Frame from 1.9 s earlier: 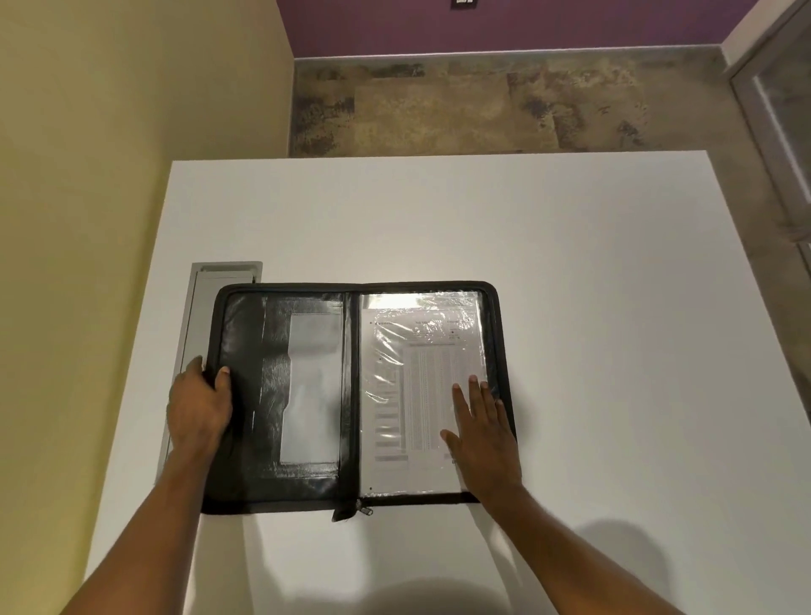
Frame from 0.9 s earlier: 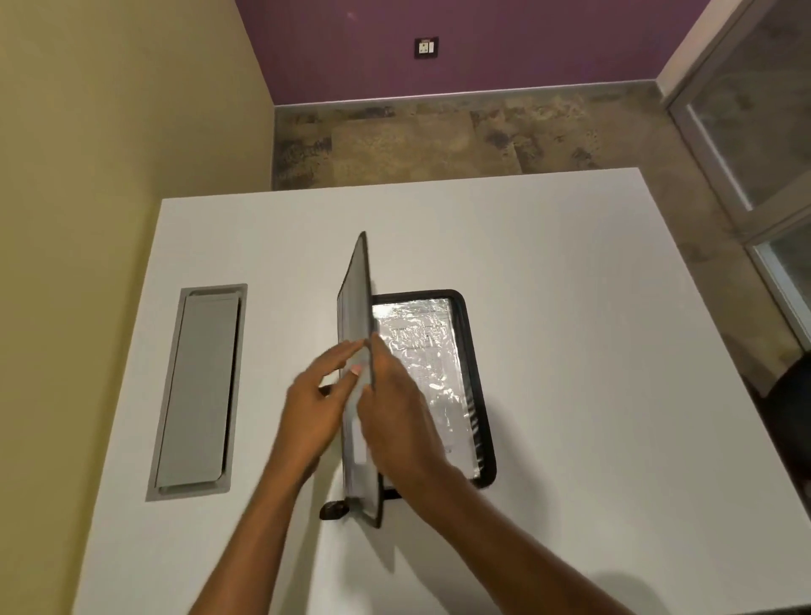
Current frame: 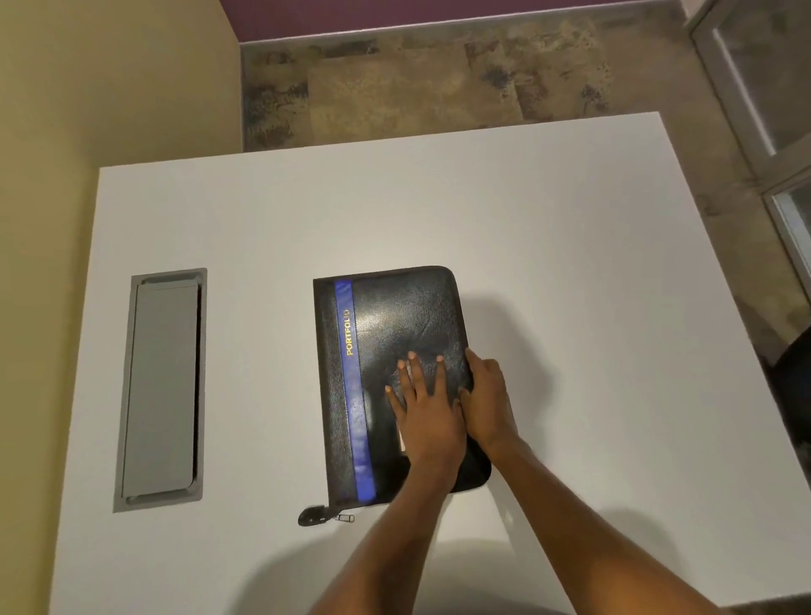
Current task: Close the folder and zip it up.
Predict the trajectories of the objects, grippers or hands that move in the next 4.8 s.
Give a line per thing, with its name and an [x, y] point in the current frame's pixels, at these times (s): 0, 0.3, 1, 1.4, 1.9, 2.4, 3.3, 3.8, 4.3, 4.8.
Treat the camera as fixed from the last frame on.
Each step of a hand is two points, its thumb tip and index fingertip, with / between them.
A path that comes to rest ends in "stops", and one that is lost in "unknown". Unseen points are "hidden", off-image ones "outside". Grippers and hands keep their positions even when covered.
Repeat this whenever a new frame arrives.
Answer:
left hand: [456, 388]/[435, 354] [444, 406]/[431, 363] [335, 505]/[312, 469] [327, 538]/[326, 519] [323, 528]/[335, 520] [320, 534]/[336, 545] [439, 490]/[450, 452] [409, 498]/[424, 485] [401, 522]/[420, 488] [395, 396]/[396, 380]
right hand: [457, 376]/[453, 356] [463, 388]/[462, 365] [376, 523]/[378, 512] [348, 530]/[353, 521] [352, 527]/[355, 537] [404, 519]/[408, 527] [460, 502]/[463, 493] [508, 478]/[512, 481] [496, 393]/[500, 399] [483, 356]/[489, 362]

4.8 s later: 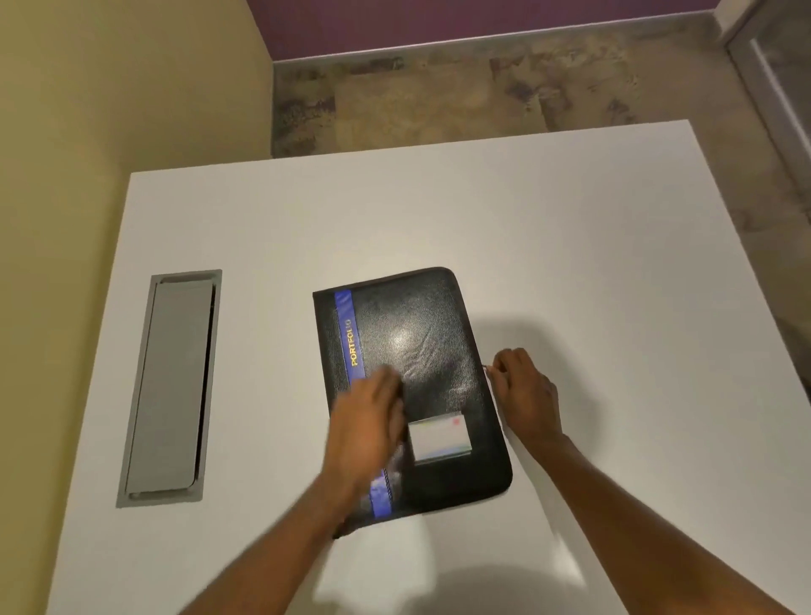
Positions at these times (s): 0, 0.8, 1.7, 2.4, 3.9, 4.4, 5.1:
black zippered portfolio folder with blue stripe: [409, 393] [414, 387] [414, 386] [414, 383] [414, 387] [417, 394] [387, 344]
left hand: [398, 404]/[400, 387] [353, 283]/[354, 286] [355, 282]/[363, 279] [356, 281]/[363, 277] [337, 317]/[317, 300] [352, 376]/[333, 384] [342, 346]/[313, 328]
right hand: [494, 367]/[500, 374] [492, 352]/[490, 349] [440, 263]/[435, 261] [426, 257]/[421, 258] [400, 277]/[404, 255] [461, 378]/[488, 364] [437, 351]/[457, 326]

